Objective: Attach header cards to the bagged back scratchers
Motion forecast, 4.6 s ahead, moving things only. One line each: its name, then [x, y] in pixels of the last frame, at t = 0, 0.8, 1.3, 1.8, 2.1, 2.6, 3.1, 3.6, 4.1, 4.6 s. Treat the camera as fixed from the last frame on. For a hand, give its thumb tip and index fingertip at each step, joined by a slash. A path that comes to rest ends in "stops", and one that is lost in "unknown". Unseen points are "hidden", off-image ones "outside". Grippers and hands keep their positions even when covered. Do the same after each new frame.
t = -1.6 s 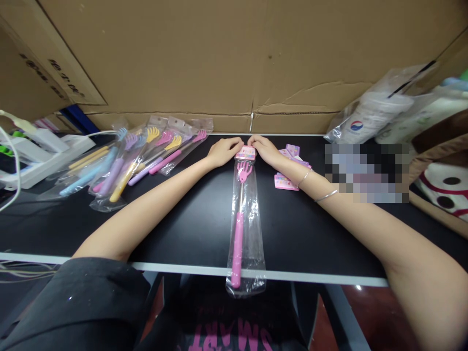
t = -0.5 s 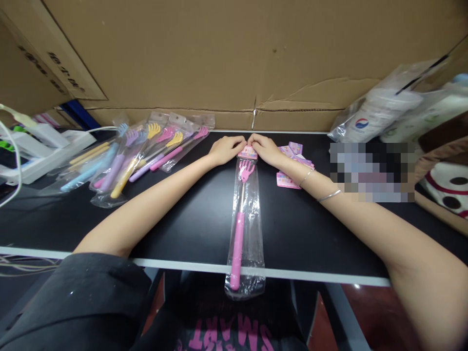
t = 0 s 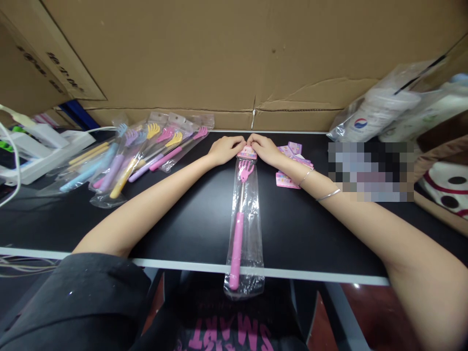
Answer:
bagged pink back scratcher: [242, 217] [242, 218] [242, 218] [242, 218] [242, 218] [242, 218] [242, 218] [243, 219] [241, 217] [242, 204]
left hand: [245, 143]/[241, 152] [245, 143]/[241, 152] [245, 143]/[241, 152] [245, 143]/[241, 152] [246, 142]/[242, 151] [246, 142]/[242, 151] [247, 142]/[241, 152] [246, 144]/[242, 151] [247, 145]/[243, 151] [239, 140]/[238, 143]
right hand: [252, 145]/[248, 148] [253, 145]/[249, 147] [253, 145]/[249, 148] [252, 145]/[249, 147] [251, 144]/[248, 147] [250, 143]/[248, 148] [250, 143]/[248, 148] [250, 143]/[247, 148] [250, 158]/[252, 154] [235, 217]/[233, 196]

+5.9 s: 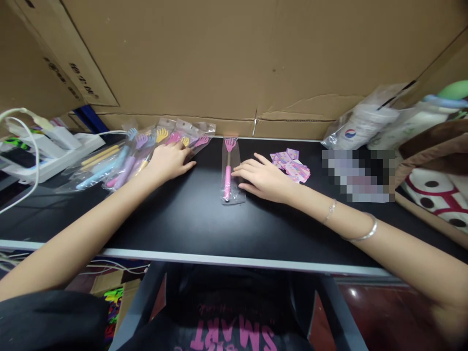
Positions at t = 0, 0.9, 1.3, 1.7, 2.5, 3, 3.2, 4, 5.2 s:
bagged pink back scratcher: [230, 171] [230, 171] [228, 171] [226, 171] [219, 178] stops
bagged pink back scratcher: [190, 152] [199, 192] [188, 189] [188, 188] [219, 172] [255, 163] [254, 162] [252, 179] [259, 208]
left hand: [195, 161]/[190, 154] [209, 188]/[201, 174] [192, 182]/[193, 176] [197, 181]/[191, 178] [224, 170]/[220, 166] [260, 167]/[255, 164] [257, 168]/[253, 161] [255, 181]/[252, 176] [257, 193]/[249, 181]
right hand: [239, 184]/[232, 177] [241, 198]/[233, 190] [241, 198]/[230, 192] [238, 200]/[226, 192] [238, 197]/[227, 190] [253, 164]/[252, 165] [251, 167]/[252, 164] [256, 177]/[253, 175] [255, 187]/[256, 186]

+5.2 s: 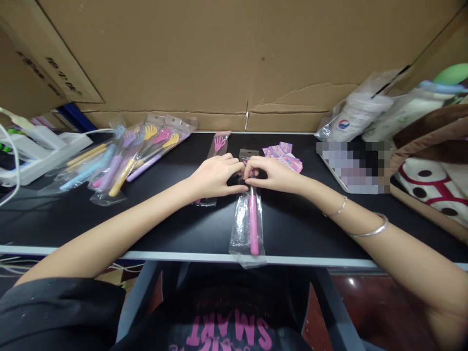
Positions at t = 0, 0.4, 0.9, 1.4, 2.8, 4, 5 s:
bagged pink back scratcher: [250, 203] [250, 205] [250, 205] [251, 206] [252, 207] [256, 211] [257, 212]
pink header card: hidden hidden hidden [286, 159] [269, 153] [259, 147] [252, 139]
left hand: [248, 188]/[240, 177] [240, 156]/[243, 153] [243, 155]/[244, 151] [237, 149]/[242, 149] [237, 153]/[247, 148] [240, 149]/[247, 143] [242, 149]/[247, 144]
right hand: [245, 182]/[247, 181] [257, 158]/[254, 158] [281, 169]/[277, 161] [282, 162]/[279, 157] [268, 145]/[266, 142] [262, 149]/[262, 146] [253, 138]/[257, 139]

